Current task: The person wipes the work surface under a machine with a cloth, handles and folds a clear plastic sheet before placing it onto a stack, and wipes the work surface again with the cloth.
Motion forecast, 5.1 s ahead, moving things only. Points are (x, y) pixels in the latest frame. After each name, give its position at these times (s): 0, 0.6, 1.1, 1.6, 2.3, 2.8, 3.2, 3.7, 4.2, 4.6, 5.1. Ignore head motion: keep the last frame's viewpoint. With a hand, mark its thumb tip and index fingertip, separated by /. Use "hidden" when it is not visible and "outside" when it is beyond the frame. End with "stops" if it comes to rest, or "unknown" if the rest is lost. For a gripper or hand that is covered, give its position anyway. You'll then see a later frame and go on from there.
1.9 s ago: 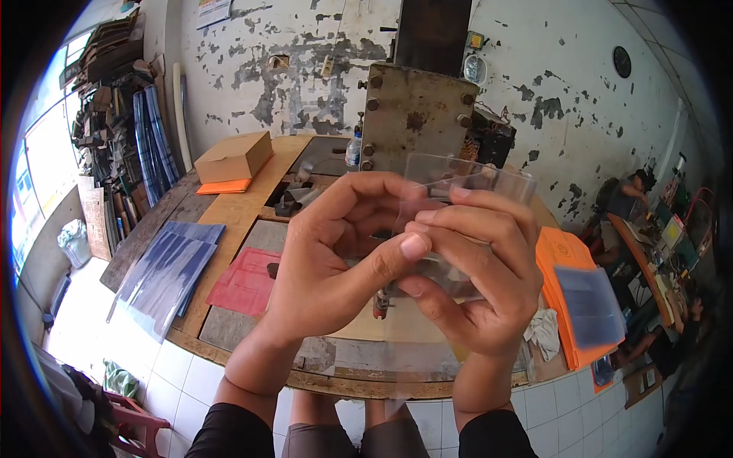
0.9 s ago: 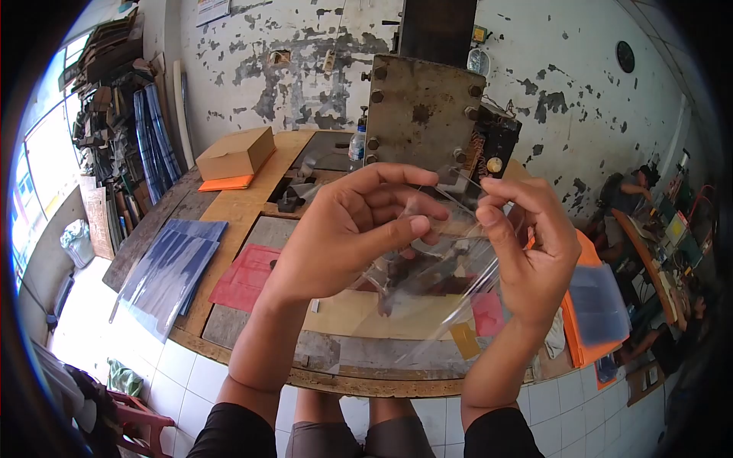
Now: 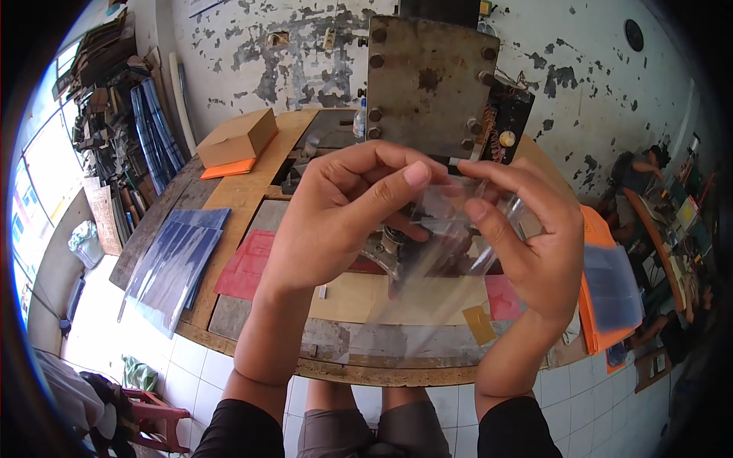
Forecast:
folded clear plastic sheet: (435, 261) (439, 249) (440, 248) (440, 247) (446, 254) (454, 257) (464, 251) (464, 253) (454, 248) stops
left hand: (419, 160)/(434, 170) (432, 187)/(427, 158) (435, 186)/(427, 156) (431, 186)/(423, 155) (433, 196)/(428, 152) (434, 200)/(428, 152) (445, 216)/(443, 194) (444, 214)/(444, 184) (431, 197)/(430, 161) stops
right hand: (470, 206)/(469, 167) (475, 196)/(478, 182) (478, 196)/(478, 177) (478, 191)/(480, 168) (475, 200)/(479, 179) (485, 204)/(483, 184) (508, 191)/(512, 170) (510, 189)/(514, 167) (503, 196)/(508, 155) (508, 194)/(513, 158) (508, 194)/(510, 164)

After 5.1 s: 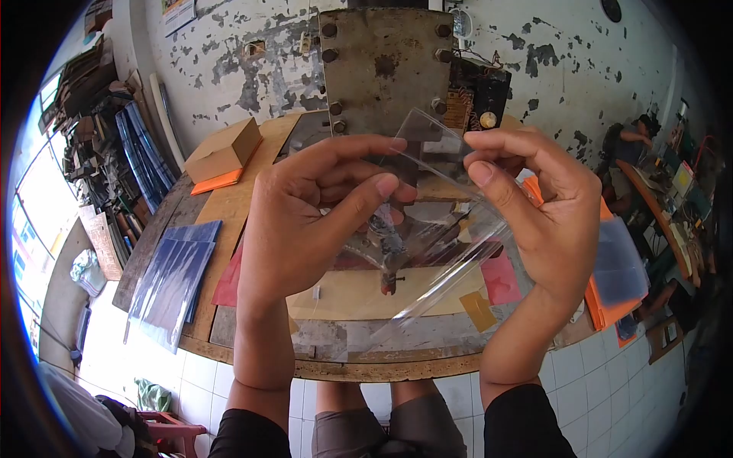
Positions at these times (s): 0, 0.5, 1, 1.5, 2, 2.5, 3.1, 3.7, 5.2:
folded clear plastic sheet: (428, 231) (418, 233) (404, 219) (409, 211) (405, 218) (406, 225) (410, 230) (405, 231) (505, 324)
left hand: (392, 179)/(388, 144) (391, 181)/(393, 152) (358, 142)/(369, 144) (344, 131)/(354, 138) (340, 144)/(349, 153) (341, 152)/(346, 160) (342, 141)/(342, 144) (351, 143)/(348, 119) (468, 263)/(444, 238)
right hand: (475, 168)/(474, 136) (469, 168)/(467, 142) (467, 166)/(474, 107) (482, 145)/(496, 87) (476, 152)/(485, 105) (469, 162)/(476, 115) (473, 146)/(470, 119) (485, 142)/(480, 118) (543, 303)/(573, 233)

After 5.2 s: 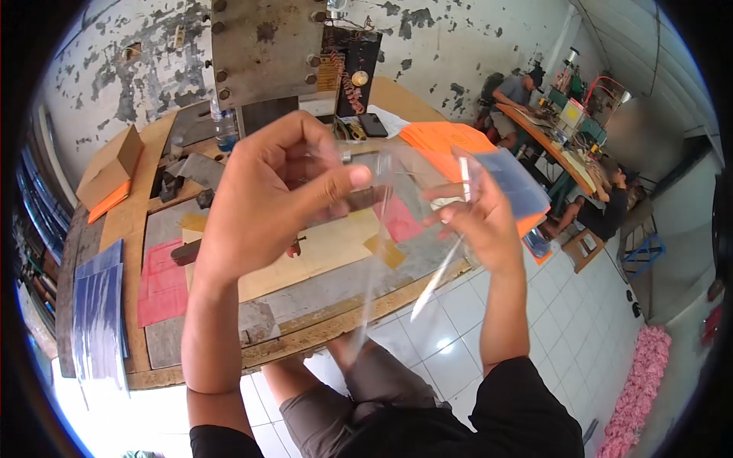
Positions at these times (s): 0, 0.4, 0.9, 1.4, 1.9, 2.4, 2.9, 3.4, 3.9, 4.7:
folded clear plastic sheet: (412, 235) (509, 180) (502, 184) (503, 183) (503, 183) (501, 181) (497, 181) stops
left hand: (359, 177)/(333, 162) (350, 171)/(343, 116) (301, 139)/(286, 77) (298, 142)/(283, 79) (292, 147)/(280, 87) (275, 142)/(266, 86) (276, 161)/(272, 116) (275, 162)/(269, 119) (269, 163)/(265, 118) (261, 161)/(254, 115)
right hand: (442, 214)/(455, 151) (539, 153)/(541, 146) (543, 179)/(539, 179) (508, 191)/(520, 177) (495, 197)/(500, 186) (491, 203)/(493, 191) (504, 184)/(505, 185) (492, 202)/(496, 194) (493, 209)/(493, 194) (490, 209)/(494, 192)

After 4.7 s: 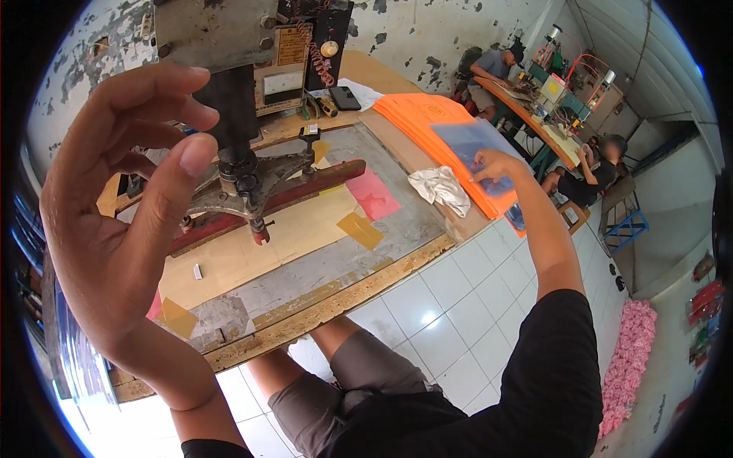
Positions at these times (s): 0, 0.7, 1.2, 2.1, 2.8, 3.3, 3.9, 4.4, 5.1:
left hand: (191, 140)/(184, 85) (186, 146)/(184, 91) (190, 153)/(190, 95) (210, 156)/(209, 97) (212, 155)/(209, 96) (211, 157)/(209, 97) (235, 155)/(220, 107) (375, 323)/(329, 272) (278, 362)/(251, 341)
right hand: (472, 182)/(476, 164) (480, 164)/(481, 163) (477, 182)/(476, 161) (477, 182)/(475, 161) (478, 182)/(476, 165) (478, 174)/(475, 156) (496, 166)/(492, 168) (528, 170)/(533, 170) (518, 158)/(527, 155)

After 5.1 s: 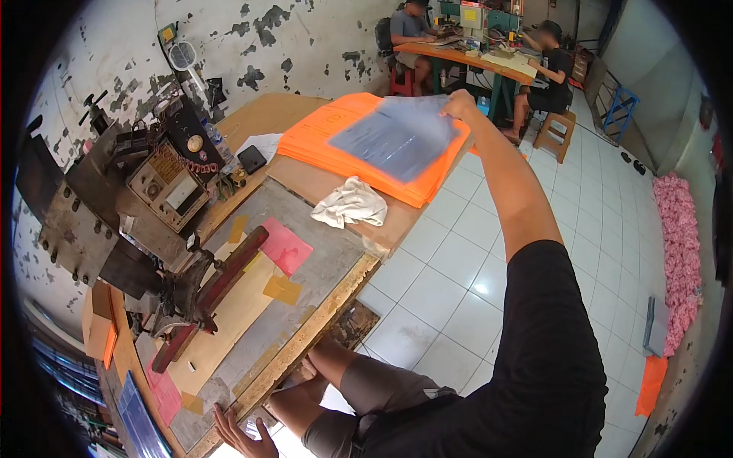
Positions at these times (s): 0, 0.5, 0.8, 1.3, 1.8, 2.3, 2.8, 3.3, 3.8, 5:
left hand: (256, 417)/(228, 408) (256, 420)/(222, 412) (254, 418)/(225, 414) (161, 434)/(149, 428) (139, 396)/(134, 399) (144, 399)/(139, 399) (132, 406)/(134, 406) (127, 415)/(123, 410) (126, 426)/(121, 417) unknown
right hand: (438, 116)/(448, 105) (422, 115)/(429, 104) (330, 223)/(330, 209) (319, 248)/(319, 234) (322, 244)/(324, 231) (321, 242)/(324, 228) (322, 242)/(325, 229) (321, 241)/(324, 228) (322, 240)/(325, 229) (322, 248)/(318, 235)

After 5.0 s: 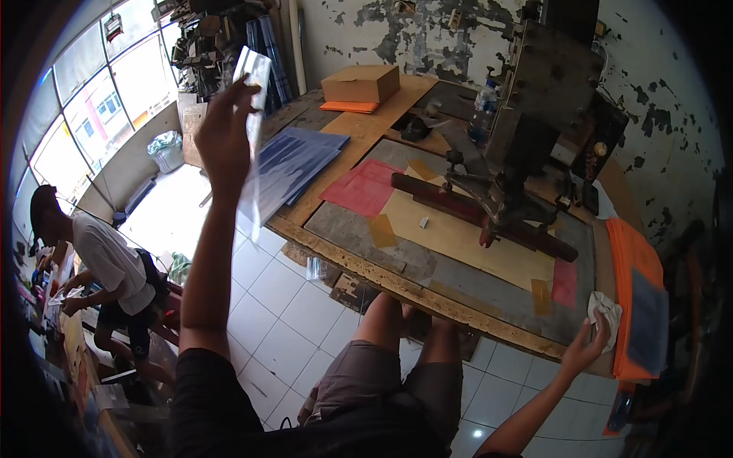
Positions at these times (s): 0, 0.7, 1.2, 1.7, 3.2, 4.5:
flat clear plastic sheet: (250, 143) (429, 332) (486, 288) (474, 278) (457, 285) (468, 293)
white cloth: (604, 317) (604, 317) (604, 317) (604, 317) (471, 274) (506, 311)
left hand: (247, 98)/(245, 78) (449, 352)/(463, 323) (423, 338)/(432, 304) (423, 345)/(431, 311) (456, 370)/(477, 336) (455, 372)/(475, 338)
right hand: (587, 321)/(595, 313) (421, 372)/(440, 337) (521, 331)/(540, 310) (577, 324)/(597, 311) (466, 286)/(462, 265) (505, 323)/(499, 304)

